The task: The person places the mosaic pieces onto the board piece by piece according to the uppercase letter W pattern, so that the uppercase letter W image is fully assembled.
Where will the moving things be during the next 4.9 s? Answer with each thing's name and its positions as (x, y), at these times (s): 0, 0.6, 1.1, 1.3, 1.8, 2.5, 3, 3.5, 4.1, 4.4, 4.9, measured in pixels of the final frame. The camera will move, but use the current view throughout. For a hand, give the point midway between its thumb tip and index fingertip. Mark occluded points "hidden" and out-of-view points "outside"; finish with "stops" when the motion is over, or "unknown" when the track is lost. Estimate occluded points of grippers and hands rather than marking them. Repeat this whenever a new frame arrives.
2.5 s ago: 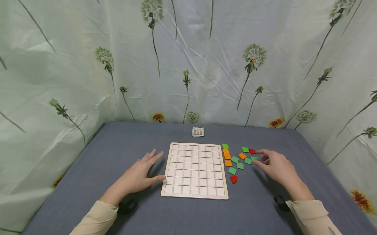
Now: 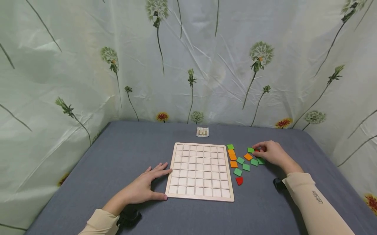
light green square tile: (251, 150) (252, 149) (249, 147) (247, 147) (241, 149) (233, 154) (229, 157) (225, 158) (221, 160) (217, 160) (215, 161)
right hand: (251, 152) (253, 151) (250, 150) (248, 150) (242, 152) (234, 157) (231, 159) (226, 161) (221, 162) (217, 162) (216, 163)

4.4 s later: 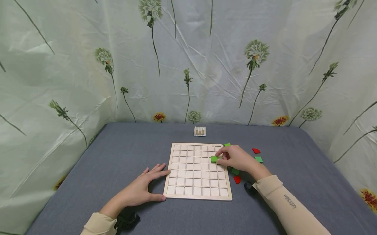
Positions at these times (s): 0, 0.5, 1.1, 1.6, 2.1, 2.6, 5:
right hand: (215, 161) (213, 163) (213, 163) (213, 163) (214, 161) (219, 159) (233, 165)

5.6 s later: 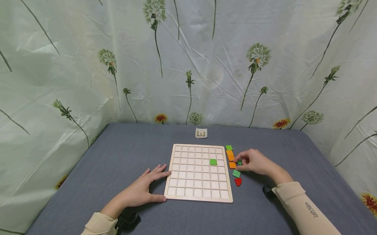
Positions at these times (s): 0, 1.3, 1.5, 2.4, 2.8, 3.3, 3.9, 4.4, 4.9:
orange square tile: (233, 165) (222, 165) (220, 166) (215, 168) stops
right hand: (233, 168) (223, 168) (221, 169) (216, 171) stops

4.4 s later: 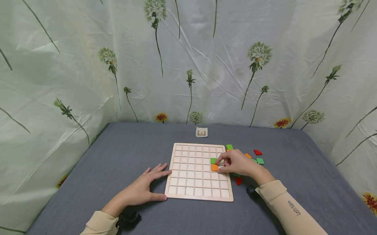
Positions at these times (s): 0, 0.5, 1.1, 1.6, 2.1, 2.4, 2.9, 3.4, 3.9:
right hand: (216, 170) (217, 170) (234, 162) (238, 172) stops

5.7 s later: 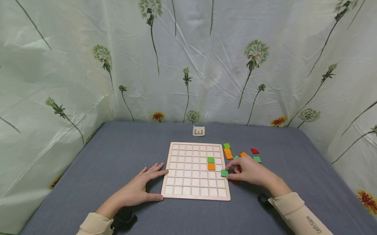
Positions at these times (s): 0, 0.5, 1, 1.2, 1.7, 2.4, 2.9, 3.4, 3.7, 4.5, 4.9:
teal green square tile: (224, 173) (222, 175) (219, 176) (218, 177) (215, 176) (212, 174) stops
right hand: (225, 177) (221, 179) (219, 180) (218, 180) (215, 179) (212, 177) (212, 177) (212, 178) (212, 177) (239, 158) (252, 154)

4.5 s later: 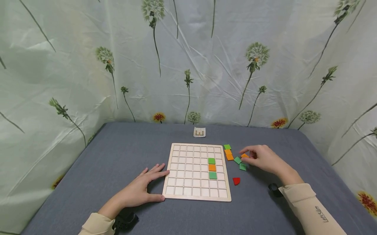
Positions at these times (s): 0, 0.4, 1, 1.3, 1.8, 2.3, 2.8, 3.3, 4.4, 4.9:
right hand: (239, 159) (253, 156) (255, 154) (254, 155) (254, 154) (254, 156) (251, 153) (252, 153) (252, 153) (248, 150)

